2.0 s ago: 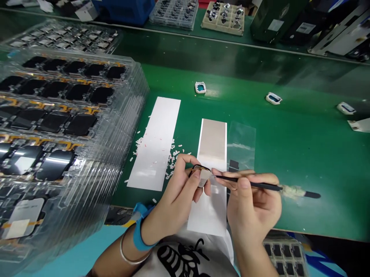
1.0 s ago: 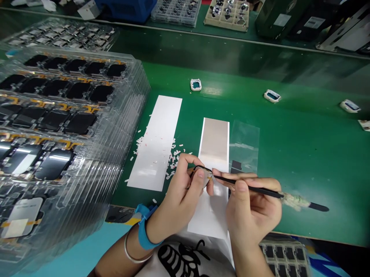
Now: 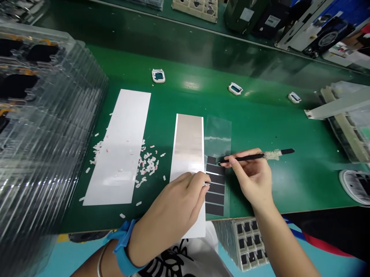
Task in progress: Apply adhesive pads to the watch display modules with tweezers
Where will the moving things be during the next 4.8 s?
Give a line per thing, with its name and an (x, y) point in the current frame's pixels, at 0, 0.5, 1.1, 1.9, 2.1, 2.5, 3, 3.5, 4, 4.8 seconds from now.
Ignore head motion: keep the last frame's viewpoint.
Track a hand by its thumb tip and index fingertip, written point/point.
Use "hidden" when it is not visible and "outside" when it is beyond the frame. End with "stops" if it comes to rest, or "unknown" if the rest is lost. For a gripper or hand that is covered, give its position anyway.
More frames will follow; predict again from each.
black tweezers with taped handle: (257, 156) (258, 156) (254, 156) (253, 155) (255, 155) (259, 155) (267, 209) (257, 207) (255, 208) (253, 203)
watch display module with orange flex cable: (205, 184) (205, 181) (204, 182) (203, 184) (203, 184) (199, 181) (189, 177) (188, 173) stops
left hand: (205, 187)/(208, 192) (201, 187)/(211, 184) (205, 184)/(213, 180) (202, 184)/(215, 178) (203, 183)/(215, 177) (202, 182)/(213, 172) (191, 176)/(204, 152) (192, 180)/(199, 147) stops
right hand: (229, 157)/(237, 157) (231, 156)/(240, 156) (229, 157)/(236, 156) (229, 156)/(237, 155) (230, 156)/(238, 156) (236, 154)/(245, 154) (217, 191)/(239, 200) (211, 185)/(232, 195) (210, 186)/(233, 195) (212, 184)/(230, 192)

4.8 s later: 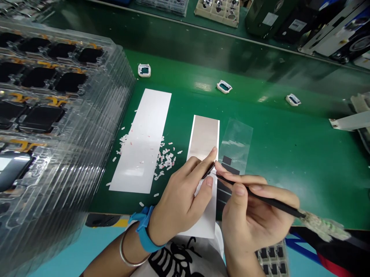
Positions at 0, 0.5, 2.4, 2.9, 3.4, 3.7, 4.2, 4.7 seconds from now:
black tweezers with taped handle: (279, 205) (279, 211) hidden hidden hidden (196, 187) (188, 187) (196, 159)
watch display module with orange flex cable: (208, 171) (208, 170) hidden outside stops
watch display module with orange flex cable: hidden hidden hidden outside (134, 239) (161, 167) (162, 166) (157, 162)

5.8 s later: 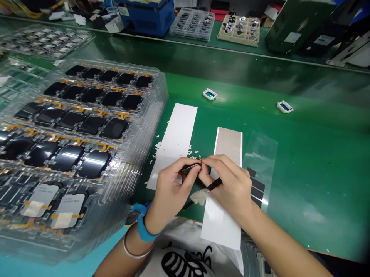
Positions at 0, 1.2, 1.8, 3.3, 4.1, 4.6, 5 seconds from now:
black tweezers with taped handle: (213, 185) (229, 172) (230, 173) (254, 199) (243, 177) (243, 177) (243, 172)
watch display module with orange flex cable: (191, 168) (191, 168) (193, 170) (206, 159) (197, 165) stops
left hand: (197, 165)/(201, 165) (194, 168)/(194, 166) (198, 169)/(195, 167) (213, 175)/(210, 180) (204, 166)/(202, 163) stops
right hand: (206, 163)/(201, 163) (198, 166)/(199, 172) (200, 165)/(199, 171) (218, 164)/(216, 166) (207, 167)/(209, 172) stops

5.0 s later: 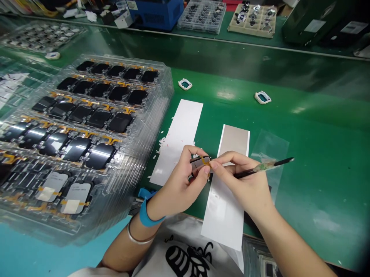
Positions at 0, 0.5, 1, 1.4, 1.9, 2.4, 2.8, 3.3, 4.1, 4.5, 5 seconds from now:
black tweezers with taped handle: (249, 172) (301, 165) (298, 176) (318, 181) (313, 202) (287, 256) (280, 251) (294, 227) (284, 220) (278, 191) (253, 247)
watch display module with orange flex cable: (201, 164) (235, 198) (245, 197) (244, 185) (226, 176) (226, 175) (223, 166) (235, 180) (222, 164) (230, 174) (217, 173)
small gray adhesive pad: hidden hidden (243, 169) (254, 170) (241, 177) (233, 193) (226, 180) (237, 194) (233, 193) (231, 189) (226, 190)
left hand: (209, 165)/(207, 160) (233, 199)/(238, 198) (232, 196)/(243, 200) (245, 189)/(251, 188) (229, 178)/(233, 176) (229, 185)/(235, 170) (224, 176)/(232, 167) (231, 186)/(241, 179) (228, 170)/(228, 158) (238, 182)/(235, 169) (229, 182)/(224, 168)
right hand: (210, 162)/(212, 170) (285, 156)/(261, 162) (264, 167)/(265, 171) (287, 171)/(295, 174) (267, 189)/(275, 191) (259, 232)/(250, 232) (254, 228)/(241, 226) (257, 208)/(255, 207) (256, 207)/(255, 207) (252, 192)/(253, 192) (250, 235)/(233, 225)

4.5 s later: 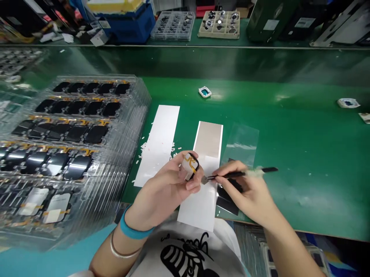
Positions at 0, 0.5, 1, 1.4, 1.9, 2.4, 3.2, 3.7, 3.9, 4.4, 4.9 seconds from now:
black tweezers with taped handle: (240, 174) (224, 227) (289, 202) (249, 180) (251, 182) (241, 180) (242, 181) (243, 185) (244, 185) (290, 172) (281, 160)
watch display module with orange flex cable: (190, 165) (187, 167) (200, 170) (204, 188) (196, 172) (191, 174) (193, 172) (192, 170) (193, 171) (206, 176) (225, 184)
small gray adhesive pad: (205, 179) (203, 181) (221, 192) (191, 184) (208, 183) (195, 177) (196, 175) (197, 173) (199, 174) hidden hidden
left hand: (194, 170)/(196, 160) (196, 173)/(193, 161) (207, 175)/(209, 170) (197, 181)/(211, 183) (194, 165)/(206, 163) (189, 168)/(196, 168) (193, 164)/(197, 168) (194, 165)/(194, 168) (198, 167)/(195, 168) (209, 175)/(213, 179) (227, 187)/(229, 186)
right hand: (221, 179)/(220, 179) (220, 216)/(209, 211) (257, 199)/(270, 198) (231, 182)/(239, 180) (235, 177)/(243, 178) (219, 173)/(227, 175) (223, 174)/(231, 177) (222, 177)/(231, 179) (222, 177)/(231, 178) (261, 163)/(267, 166) (256, 156)/(259, 158)

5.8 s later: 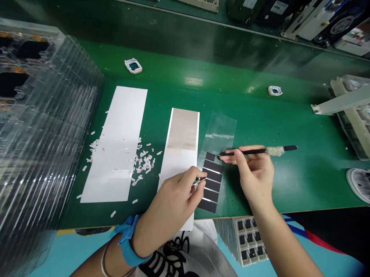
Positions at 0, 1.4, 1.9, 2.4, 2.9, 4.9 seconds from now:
black tweezers with taped handle: (257, 151) (269, 217) (265, 211) (262, 205) (259, 210) hidden
watch display module with orange flex cable: (199, 181) (191, 176) (192, 174) (192, 174) (192, 173) outside
left hand: (202, 183)/(205, 181) (193, 180)/(204, 151) (193, 182)/(203, 150) stops
right hand: (235, 148)/(240, 150) (222, 193)/(243, 202) (222, 190)/(240, 198) (222, 188)/(237, 192) (219, 189)/(235, 197) unknown

